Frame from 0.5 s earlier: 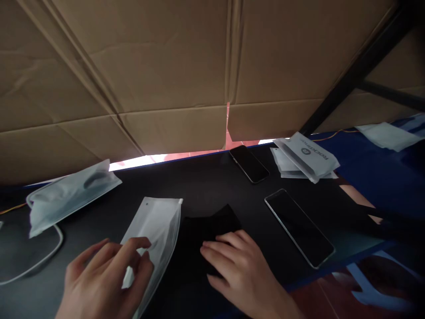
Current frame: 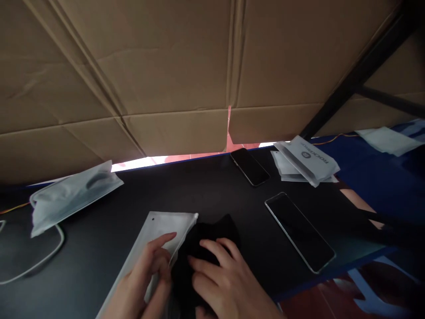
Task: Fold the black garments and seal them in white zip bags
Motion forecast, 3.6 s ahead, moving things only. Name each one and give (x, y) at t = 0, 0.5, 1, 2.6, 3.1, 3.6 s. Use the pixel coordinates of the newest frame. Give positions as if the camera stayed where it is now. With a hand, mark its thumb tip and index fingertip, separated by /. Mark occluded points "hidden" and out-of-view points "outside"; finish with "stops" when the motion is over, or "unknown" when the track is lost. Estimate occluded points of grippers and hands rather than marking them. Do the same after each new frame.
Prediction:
black garment: (203, 257) (213, 244) (214, 246) (199, 256) (199, 261) hidden
white zip bag with barcode label: (151, 263) (165, 265) (176, 266) (184, 267) (192, 267) (192, 279)
right hand: (191, 302)/(193, 287) (179, 286)/(178, 269) outside/(190, 317) (187, 287)/(175, 260) (208, 308)/(181, 290) (233, 261)/(222, 250)

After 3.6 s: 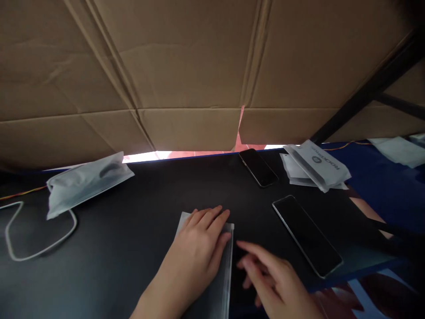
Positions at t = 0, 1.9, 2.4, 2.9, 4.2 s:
black garment: hidden hidden hidden (189, 248) (219, 258)
white zip bag with barcode label: (206, 270) (78, 259) (134, 254) (182, 250) hidden
left hand: (223, 233)/(231, 216) (204, 254)/(210, 222) unknown
right hand: (241, 258)/(229, 247) (235, 251)/(233, 220) (233, 250)/(232, 221) (236, 250)/(233, 223) (251, 227)/(246, 225)

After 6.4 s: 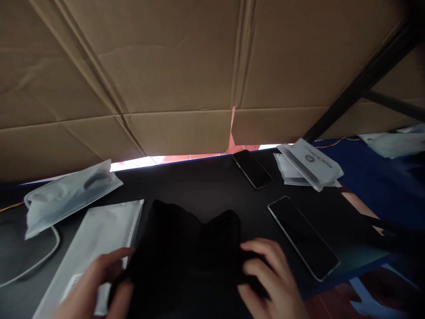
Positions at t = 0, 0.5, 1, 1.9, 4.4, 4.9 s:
black garment: (189, 261) (196, 272) (201, 276) (200, 270) (194, 269) (208, 267)
right hand: (249, 273)/(243, 278) (248, 281)/(240, 273) (271, 279)/(256, 279) (224, 247)/(213, 230) (263, 255)/(256, 250) (268, 256)/(261, 249)

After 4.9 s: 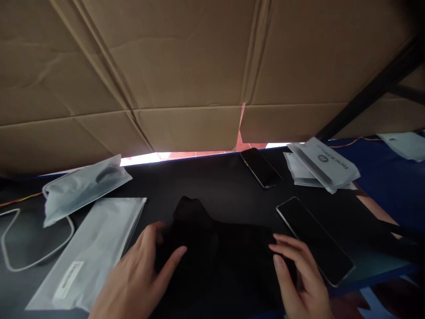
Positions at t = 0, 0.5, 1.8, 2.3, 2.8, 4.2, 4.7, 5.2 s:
black garment: (216, 264) (202, 245) (215, 241) (200, 258) (205, 256) (225, 269) (202, 269) hidden
white zip bag with barcode label: (92, 253) (92, 253) (172, 247) (170, 252) (169, 257) (188, 266) (186, 273) (216, 274)
left hand: (180, 247)/(166, 230) (205, 275)/(209, 270) unknown
right hand: (277, 257)/(270, 249) (280, 256)/(271, 249) (202, 283)/(199, 295) (215, 288)/(199, 270) (198, 278)/(193, 278) (220, 295)/(213, 264) (188, 302)/(177, 273) unknown

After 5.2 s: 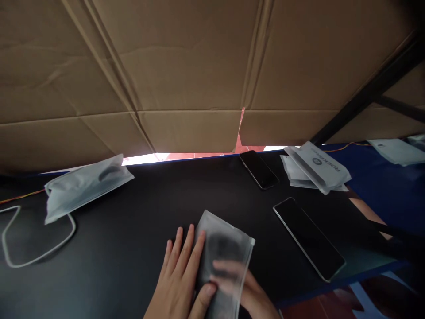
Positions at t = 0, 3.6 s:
white zip bag with barcode label: (216, 269) (187, 253)
left hand: (202, 279)/(202, 239) (192, 260)/(190, 224)

